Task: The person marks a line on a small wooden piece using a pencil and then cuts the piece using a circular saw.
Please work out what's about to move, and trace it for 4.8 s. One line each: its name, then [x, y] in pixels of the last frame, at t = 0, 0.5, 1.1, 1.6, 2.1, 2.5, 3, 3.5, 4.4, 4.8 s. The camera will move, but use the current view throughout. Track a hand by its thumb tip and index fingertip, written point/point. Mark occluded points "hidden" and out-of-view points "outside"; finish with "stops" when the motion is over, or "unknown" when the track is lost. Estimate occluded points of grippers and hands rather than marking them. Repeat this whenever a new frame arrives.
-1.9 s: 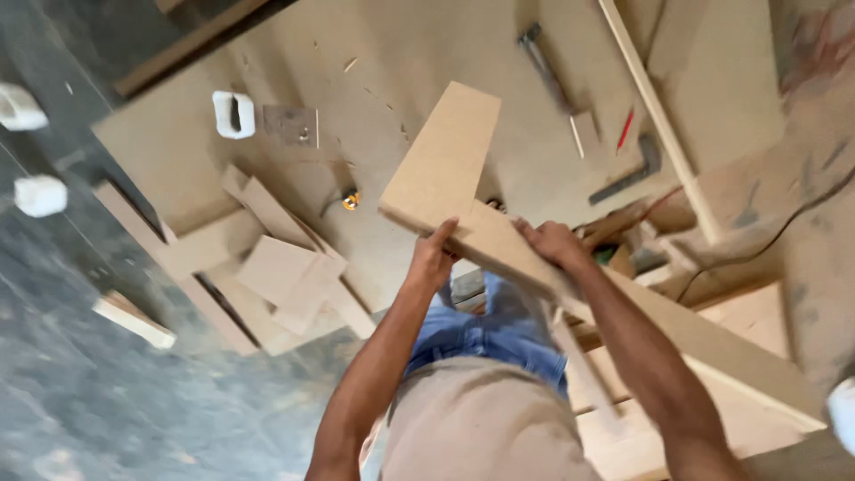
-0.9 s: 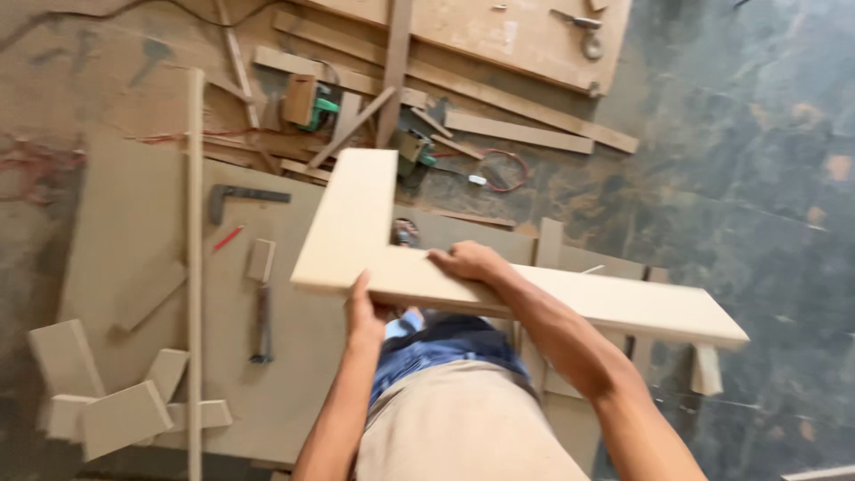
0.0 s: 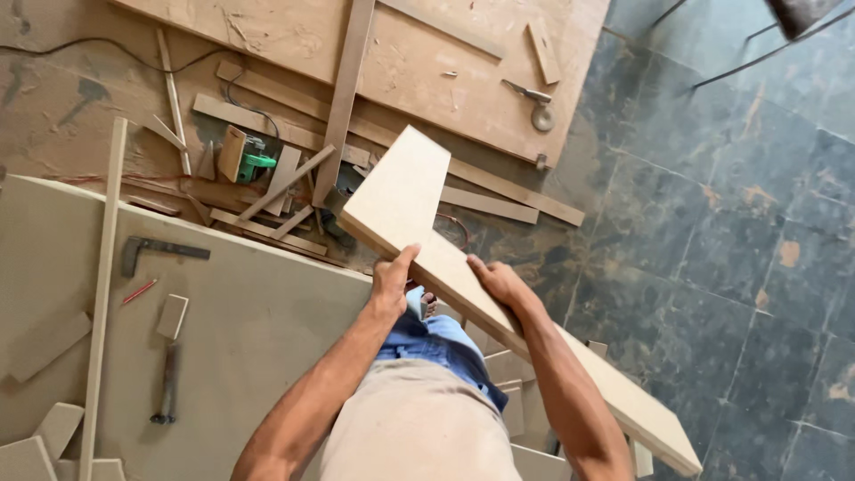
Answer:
thick L-shaped MDF piece: [474, 294] [481, 62] outside outside outside outside outside outside [286, 11] [286, 11]
left hand: [415, 247]/[413, 246] [437, 25]/[428, 37] outside outside outside outside outside outside outside outside
right hand: [471, 257]/[479, 279] [481, 47]/[494, 76] outside outside outside outside outside outside outside outside

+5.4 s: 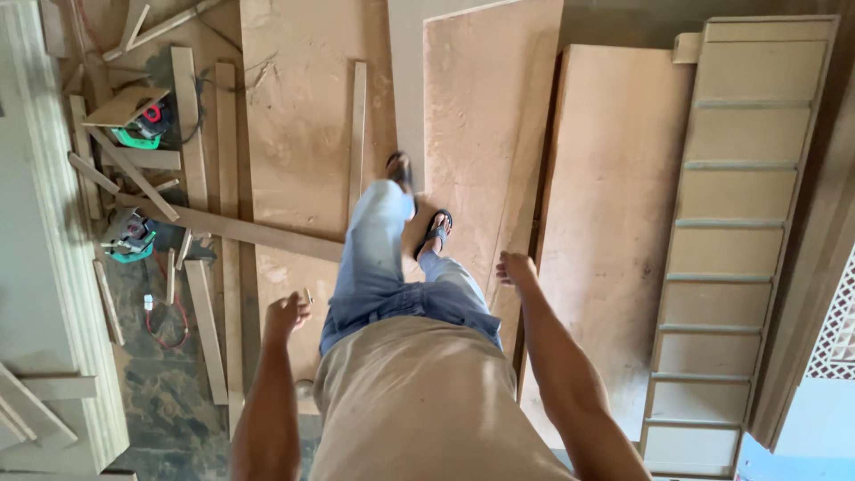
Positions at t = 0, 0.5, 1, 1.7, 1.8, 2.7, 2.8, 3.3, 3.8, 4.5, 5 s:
left hand: [301, 282]/[311, 292] [359, 71]/[367, 65] outside outside outside outside outside outside outside outside outside
right hand: [499, 249]/[496, 258] [441, 56]/[433, 64] outside outside outside outside outside outside outside outside outside

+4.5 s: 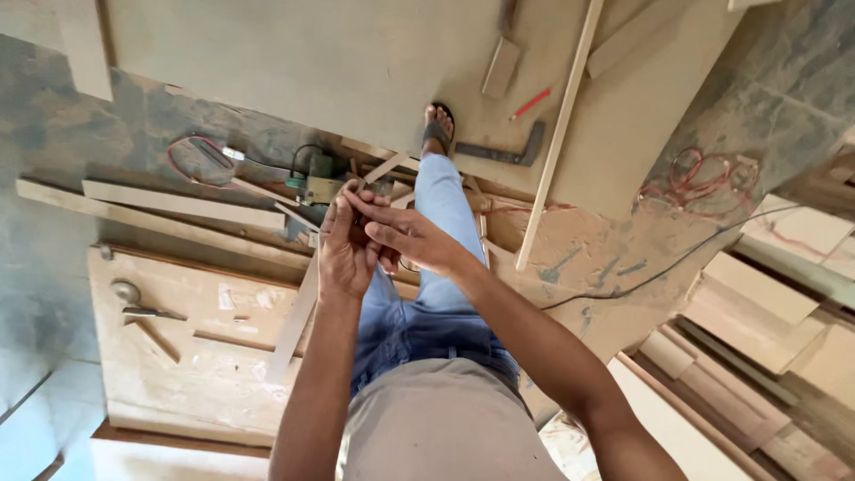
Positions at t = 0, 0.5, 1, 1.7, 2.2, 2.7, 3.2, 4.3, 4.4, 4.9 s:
left hand: [336, 208]/[356, 194] outside outside/[18, 6] outside outside outside outside outside outside outside
right hand: [373, 234]/[350, 203] outside outside outside outside outside outside [349, 21]/[355, 22] [341, 63]/[350, 65] [345, 44]/[356, 48]

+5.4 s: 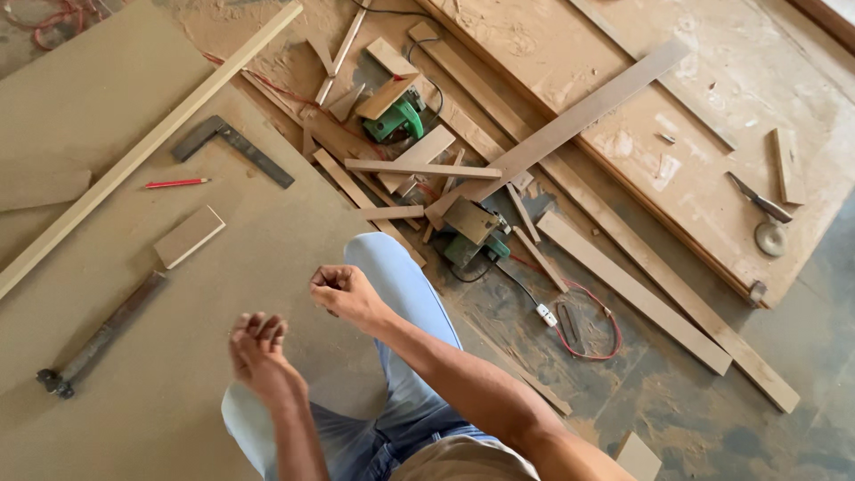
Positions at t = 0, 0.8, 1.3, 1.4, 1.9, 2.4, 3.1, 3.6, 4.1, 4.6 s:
left hand: [238, 334]/[248, 319] [75, 395]/[115, 334] [275, 306]/[283, 276] [287, 304]/[290, 276] [254, 292]/[249, 275] [261, 295]/[283, 294] [299, 279]/[299, 296] [321, 281]/[317, 295] [308, 284]/[311, 300] [272, 323]/[278, 346]
right hand: [314, 290]/[315, 298] [311, 265]/[315, 246] [281, 278]/[277, 257] [289, 270]/[285, 255] [286, 263]/[243, 287] [301, 278]/[266, 299] [303, 290]/[304, 290] [321, 273]/[330, 286] [321, 278]/[327, 287] [297, 300]/[308, 309]

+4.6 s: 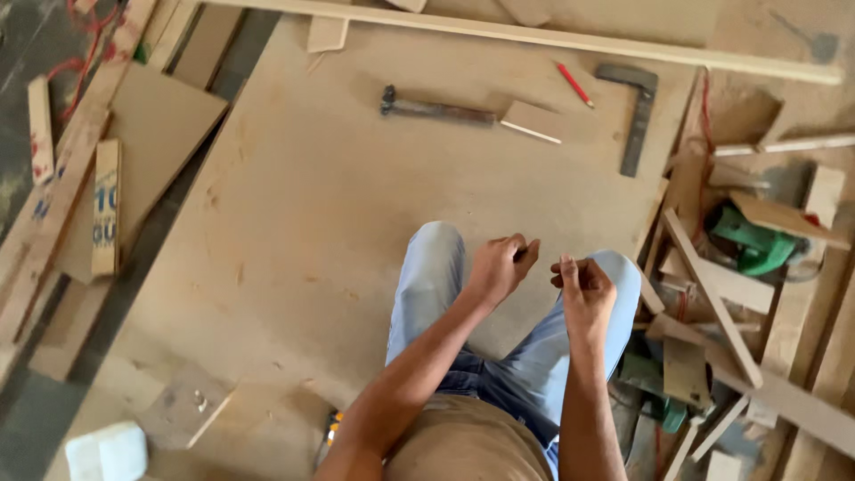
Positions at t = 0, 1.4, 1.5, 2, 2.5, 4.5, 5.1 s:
long thin wooden strip: [501, 32] [501, 32] [501, 32] [501, 32] [501, 32] outside hidden
thin L-shaped MDF piece: [329, 27] [329, 27] [329, 27] [329, 27] [329, 27] [329, 27] [349, 4]
left hand: [537, 245]/[517, 259] [390, 52]/[365, 50] [390, 52]/[365, 50] [390, 53]/[366, 49] [389, 51]/[366, 47] [390, 52]/[366, 49] [401, 89]/[387, 77]
right hand: [568, 258]/[560, 270] outside outside outside/[559, 11] outside outside [315, 16]/outside

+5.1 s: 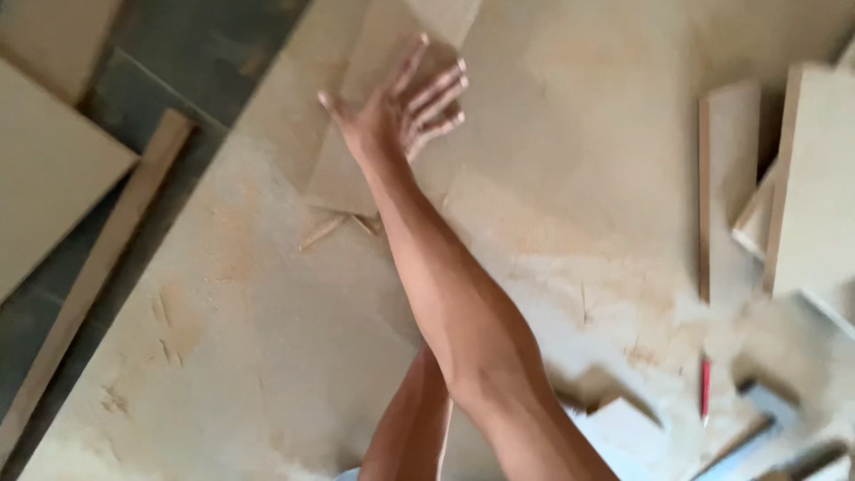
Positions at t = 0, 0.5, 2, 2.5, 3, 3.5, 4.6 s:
thin L-shaped MDF piece: [401, 73] [357, 135] outside outside outside outside [466, 458]
left hand: [450, 266]/[433, 237] [321, 375]/[301, 354] outside outside outside outside outside/[571, 466]
right hand: [321, 103]/[429, 44] [290, 196]/[371, 133] outside outside outside outside unknown

